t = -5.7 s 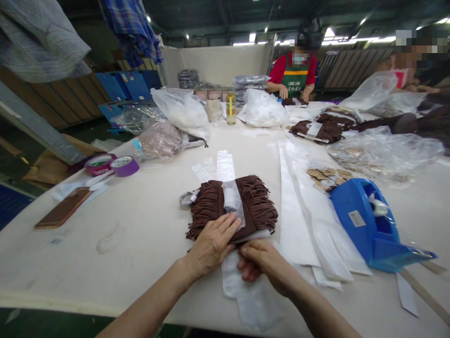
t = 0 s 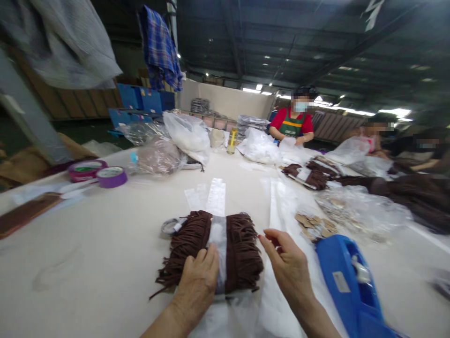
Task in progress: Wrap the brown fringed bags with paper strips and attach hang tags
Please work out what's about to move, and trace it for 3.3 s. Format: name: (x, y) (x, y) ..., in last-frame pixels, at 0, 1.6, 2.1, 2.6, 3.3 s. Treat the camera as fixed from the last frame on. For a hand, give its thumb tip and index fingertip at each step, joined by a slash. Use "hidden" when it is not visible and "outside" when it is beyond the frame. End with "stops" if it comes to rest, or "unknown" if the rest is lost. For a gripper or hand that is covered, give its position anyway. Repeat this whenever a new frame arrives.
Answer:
brown fringed bag: (213, 252) (217, 257) (221, 262) (222, 262) (217, 247)
white paper strip: (219, 252) (220, 256) (225, 251) (225, 253) (219, 240)
left hand: (203, 269)/(215, 251) (207, 271)/(215, 251) (215, 267)/(215, 250) (212, 267)/(214, 251) (200, 265)/(208, 260)
right hand: (263, 237)/(262, 234) (246, 267)/(252, 280) (216, 236)/(220, 242) (216, 243)/(217, 230) (219, 275)/(209, 270)

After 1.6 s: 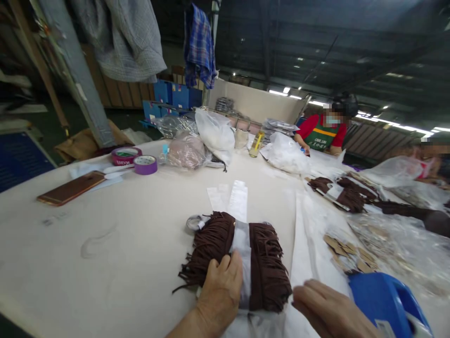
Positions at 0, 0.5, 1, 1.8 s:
brown fringed bag: (238, 263) (242, 270) (243, 270) (240, 254)
white paper strip: (241, 263) (247, 260) (246, 261) (243, 246)
left hand: (233, 278)/(242, 259) (242, 277)/(242, 257) (238, 275)/(241, 259) (227, 270)/(235, 267)
right hand: (284, 290)/(291, 307) (244, 244)/(248, 251) (241, 250)/(242, 236) (248, 288)/(237, 279)

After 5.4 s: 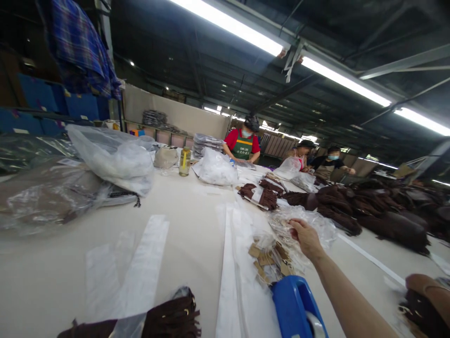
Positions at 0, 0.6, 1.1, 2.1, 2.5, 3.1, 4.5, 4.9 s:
clear plastic bag of tags: (302, 228) (296, 234) (300, 228) (310, 231) (305, 232) stops
hang tag with string: hidden hidden hidden (291, 265) (278, 264) (280, 256) (268, 248) (268, 243)
right hand: (291, 217)/(289, 222) (311, 214)/(313, 216) (309, 227)/(311, 231) (319, 235)/(317, 237) (320, 233)/(316, 236) (280, 251)/(279, 237) unknown

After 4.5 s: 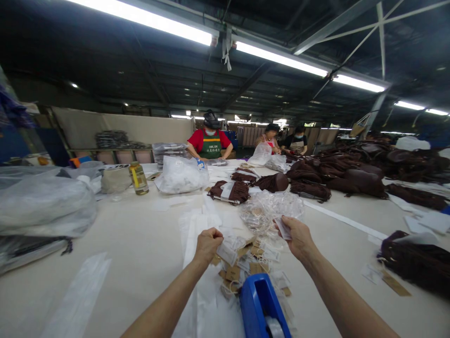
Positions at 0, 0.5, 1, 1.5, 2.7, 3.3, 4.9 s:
hang tag with string: (228, 250) (214, 248) outside hidden hidden outside outside
left hand: (220, 240)/(222, 240) (214, 234)/(213, 230) outside unknown

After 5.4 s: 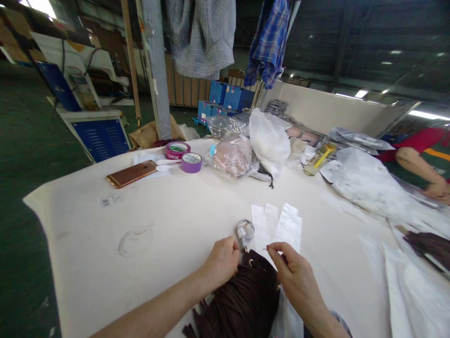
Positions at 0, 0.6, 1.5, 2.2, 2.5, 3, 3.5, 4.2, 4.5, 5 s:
brown fringed bag: (250, 302) (247, 286) (244, 283) (245, 286) (249, 281) (248, 280) (249, 285) (245, 289) (244, 286) (244, 290)
hang tag with string: (267, 250) (275, 291) (271, 287) (271, 291) (272, 275) (272, 274) (260, 243) (252, 249) (251, 250) (253, 255)
left hand: (234, 254)/(241, 259) (243, 246)/(244, 258) (241, 247)/(245, 250) (241, 244)/(241, 236) (257, 247)/(264, 234) (260, 248)/(263, 247) (255, 237)/(251, 249) (250, 235)/(242, 236) (253, 244)/(247, 249) (243, 248)/(247, 243)
right hand: (269, 248)/(266, 255) (253, 244)/(255, 256) (252, 244)/(251, 253) (253, 243)/(253, 254) (262, 239)/(261, 250) (261, 242)/(260, 253) (259, 242)/(256, 249) (254, 250)/(251, 252) (254, 251)/(252, 259) (255, 253)/(254, 261)

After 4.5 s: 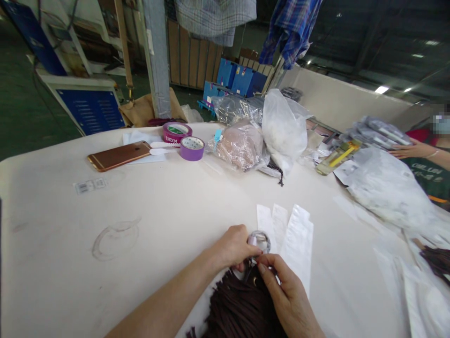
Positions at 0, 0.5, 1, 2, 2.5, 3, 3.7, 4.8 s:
brown fringed bag: (246, 308) (245, 311) (243, 313) (241, 316) (240, 315) (241, 317) stops
hang tag with string: (257, 262) (259, 268) (255, 266) (248, 264) (248, 265) (277, 316) (275, 312) (277, 316)
left hand: (259, 253)/(251, 259) (246, 256)/(250, 249) (243, 254)/(246, 246) (242, 254)/(246, 245) (243, 254)/(246, 244) (243, 254)/(246, 245) (244, 254)/(247, 243) (243, 256)/(248, 247)
right hand: (261, 265)/(258, 273) (262, 268)/(259, 277) (257, 265)/(257, 275) (252, 263)/(252, 273) (252, 269)/(247, 273) (252, 266)/(252, 274) (250, 267)/(258, 271) (249, 268)/(254, 272)

